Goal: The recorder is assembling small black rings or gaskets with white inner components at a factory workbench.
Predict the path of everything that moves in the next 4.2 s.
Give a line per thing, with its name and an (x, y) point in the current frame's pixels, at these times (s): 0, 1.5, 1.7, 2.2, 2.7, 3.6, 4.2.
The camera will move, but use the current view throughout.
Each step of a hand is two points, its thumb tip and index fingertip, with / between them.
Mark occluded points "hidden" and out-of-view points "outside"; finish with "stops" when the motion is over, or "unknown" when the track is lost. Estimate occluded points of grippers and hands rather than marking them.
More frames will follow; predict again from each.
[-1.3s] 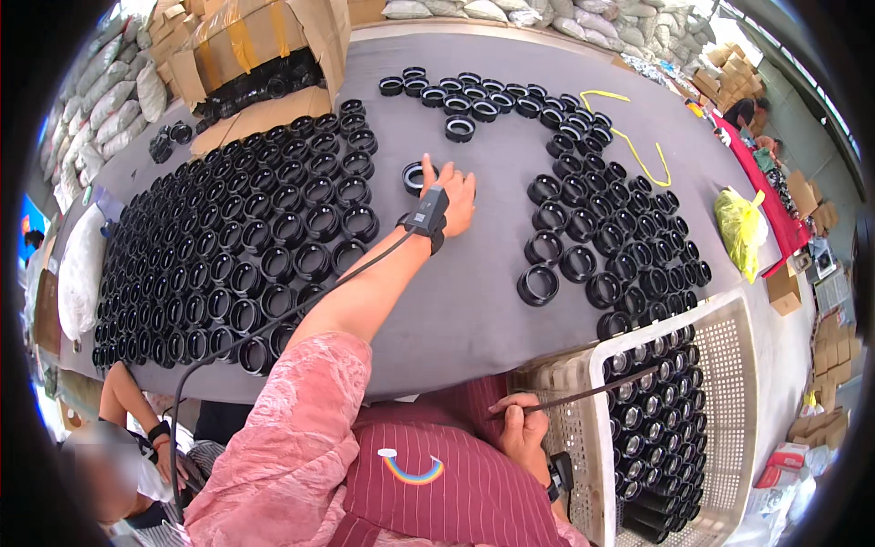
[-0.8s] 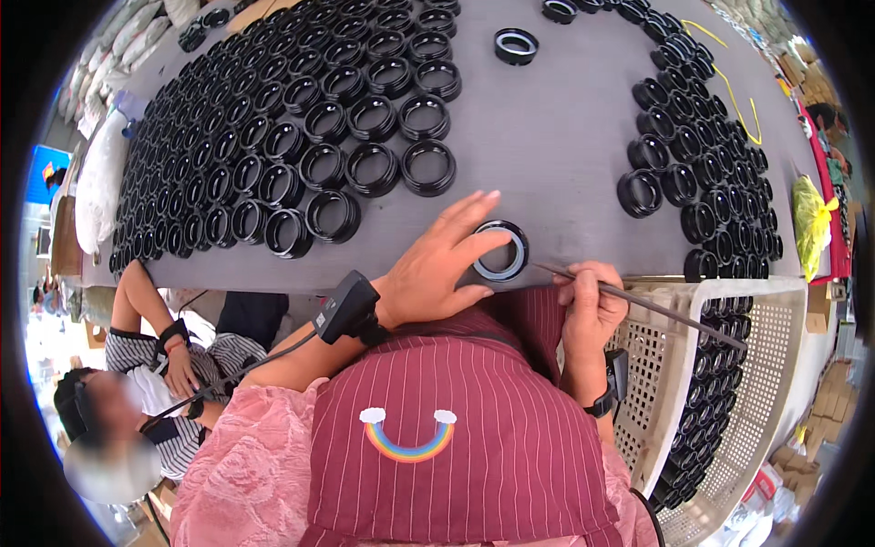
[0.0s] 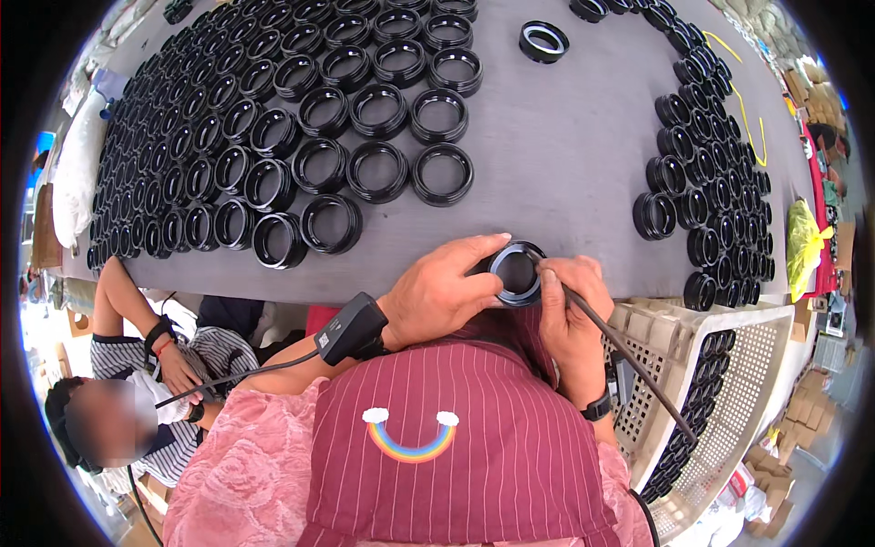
long thin metal tool: (622, 353) (639, 349) (641, 355) (663, 373) (625, 324) (643, 341) (617, 384)
black ring with white insert: (543, 41) (543, 41) (543, 41) (590, 175) (524, 284) stops
thin white gasket: (543, 40) (543, 40) (543, 40) (543, 137) (529, 288) stops
left hand: (490, 300)/(497, 285) (660, 251)/(698, 231) (688, 236)/(727, 211) (578, 202)/(594, 159) (492, 313)/(509, 292) (498, 304)/(501, 295) (496, 304)/(508, 290)
right hand: (545, 271)/(547, 270) (560, 319)/(553, 324) (570, 323)/(568, 326) (598, 320)/(591, 321) (559, 299)/(551, 304) (575, 283)/(574, 286) (561, 293)/(562, 294)

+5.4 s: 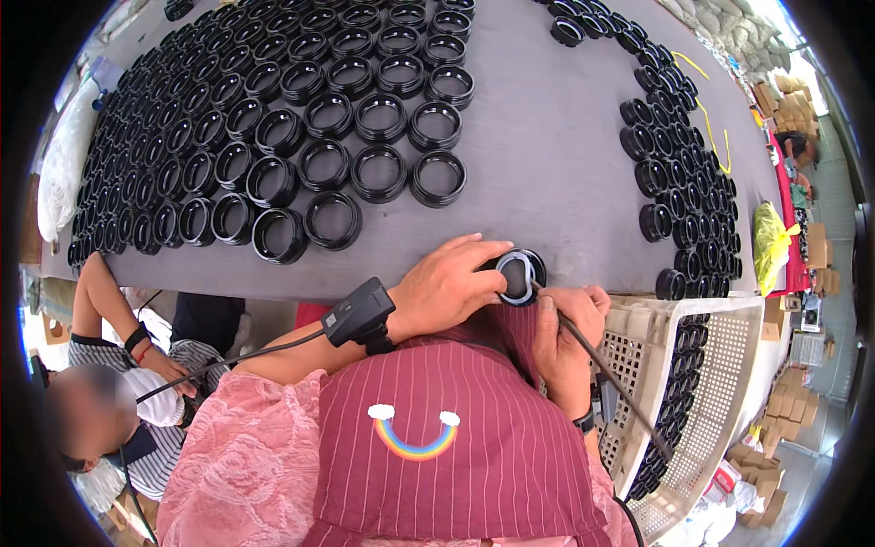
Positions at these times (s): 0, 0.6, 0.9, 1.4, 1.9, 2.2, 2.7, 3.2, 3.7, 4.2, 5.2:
long thin metal tool: (606, 372) (609, 340) (603, 327) (611, 345) (611, 358) (601, 335) (600, 337) (599, 339) (596, 330) (599, 334) (574, 359)
black ring with white insert: (518, 276) (504, 290) (508, 279) (506, 279) (507, 274) (509, 289) (507, 263) (501, 282) (508, 265) (509, 270) (504, 265)
thin white gasket: (514, 276) (542, 277) (573, 282) (555, 300) (568, 295) (549, 296) (513, 299) (474, 301) (550, 251) (550, 244) (575, 290)
left hand: (491, 297)/(501, 286) (509, 266)/(502, 263) (510, 238)/(509, 251) (502, 259)/(488, 257) (494, 268)/(499, 236) (508, 315)/(513, 272) (507, 294)/(512, 237) (497, 302)/(504, 252) (481, 294)/(483, 272) (485, 302)/(488, 282) (497, 286)/(505, 225)
right hand: (548, 297)/(545, 299) (537, 305)/(533, 301) (549, 283)/(542, 279) (559, 300)/(554, 294) (554, 310)/(551, 307) (528, 306)/(522, 309) (547, 277)/(545, 267) (539, 299)/(534, 294) (523, 298)/(520, 290) (528, 269)/(531, 264) (535, 290)/(538, 281)

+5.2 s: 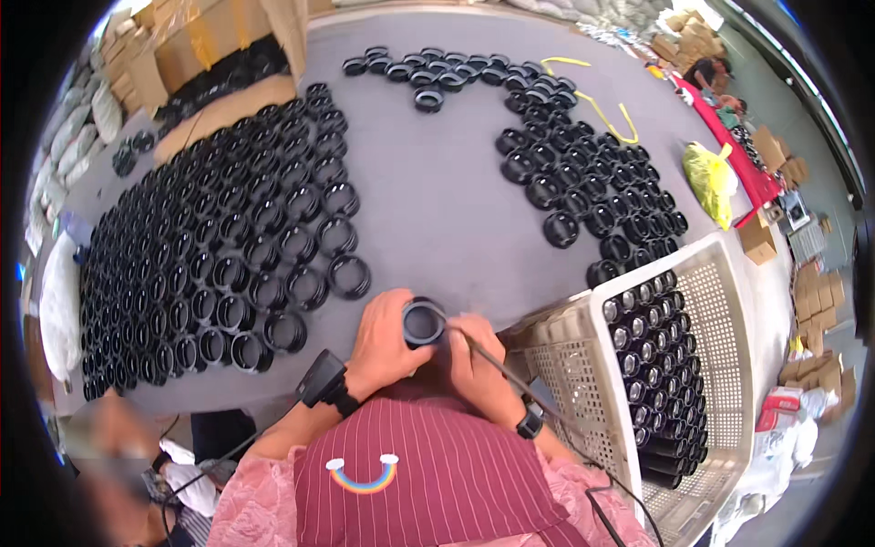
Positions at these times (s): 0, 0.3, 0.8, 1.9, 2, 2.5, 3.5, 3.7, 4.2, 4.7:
long thin metal tool: (513, 379) (561, 395) (557, 392) hidden hidden hidden (560, 313) (562, 308) (526, 341) (543, 319)
black ring with white insert: (422, 323) (467, 271) hidden hidden hidden hidden hidden hidden hidden hidden
black ring with white insert: hidden hidden hidden hidden hidden hidden (419, 238) (431, 261) (435, 321) (438, 325)
black ring with white insert: hidden hidden hidden hidden hidden (408, 115) (450, 214) stops
black ring with white insert: (429, 100) (429, 100) (429, 100) (429, 100) (429, 100) (436, 114) (489, 211) stops
black ring with white insert: hidden hidden hidden hidden hidden (439, 101) (472, 179) stops
black ring with white insert: hidden hidden hidden hidden hidden (442, 79) (486, 150) stops
left hand: (429, 342)/(414, 291) (464, 286)/(487, 235) (575, 294)/(608, 256) (401, 66)/(389, 53) (396, 59)/(380, 53) (431, 82)/(416, 76) (436, 244)/(407, 199) (436, 283)/(422, 231) (424, 351)/(421, 336) (426, 351)/(420, 336)
right hand: (454, 334)/(453, 326) (486, 366)/(486, 362) (491, 369)/(492, 363) (498, 323)/(497, 317) (497, 319)/(498, 312) (500, 327)/(503, 314) (511, 294)/(504, 292) (513, 295)/(505, 292) (461, 338)/(455, 337) (469, 323)/(468, 321)

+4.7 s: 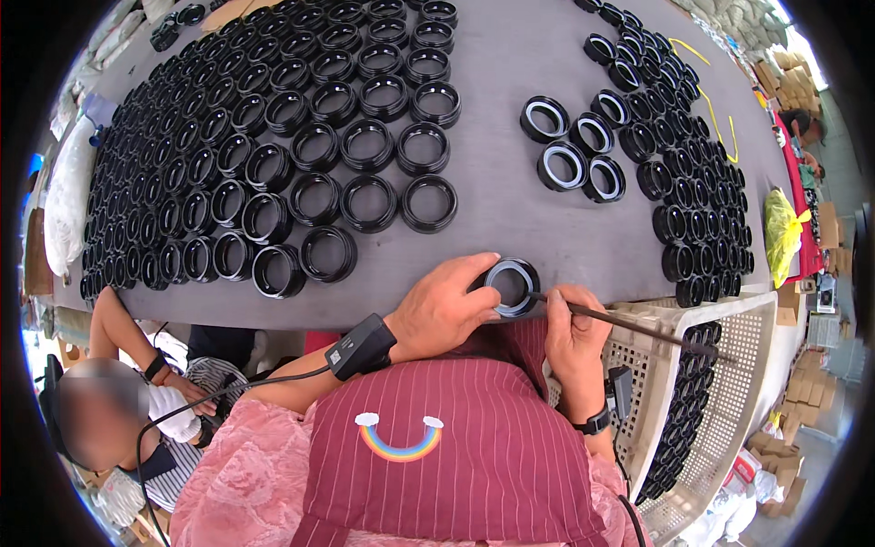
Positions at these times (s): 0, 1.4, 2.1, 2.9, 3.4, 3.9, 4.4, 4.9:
long thin metal tool: (629, 325) (553, 318) (607, 352) (604, 354) (592, 353) (601, 332) (617, 380) (618, 353)
black ring with white insert: (511, 287) (578, 253) (654, 249) stops
black ring with white insert: (562, 165) (566, 170) (512, 302) (512, 300) (511, 298) (531, 309) (633, 236) (633, 236)
left hand: (493, 316)/(493, 299) (560, 199)/(558, 152) (484, 329)/(497, 287) (484, 329)/(488, 313) (478, 326)/(483, 304) (510, 329)/(513, 260) (611, 219)/(622, 193) (576, 192)/(580, 190)
right hand: (549, 299)/(550, 298) (538, 363)/(547, 376) (541, 326)/(539, 326) (532, 325)/(534, 327) (515, 312)/(519, 315) (561, 305)/(551, 320) (559, 354)/(555, 358) (561, 331)/(554, 339)

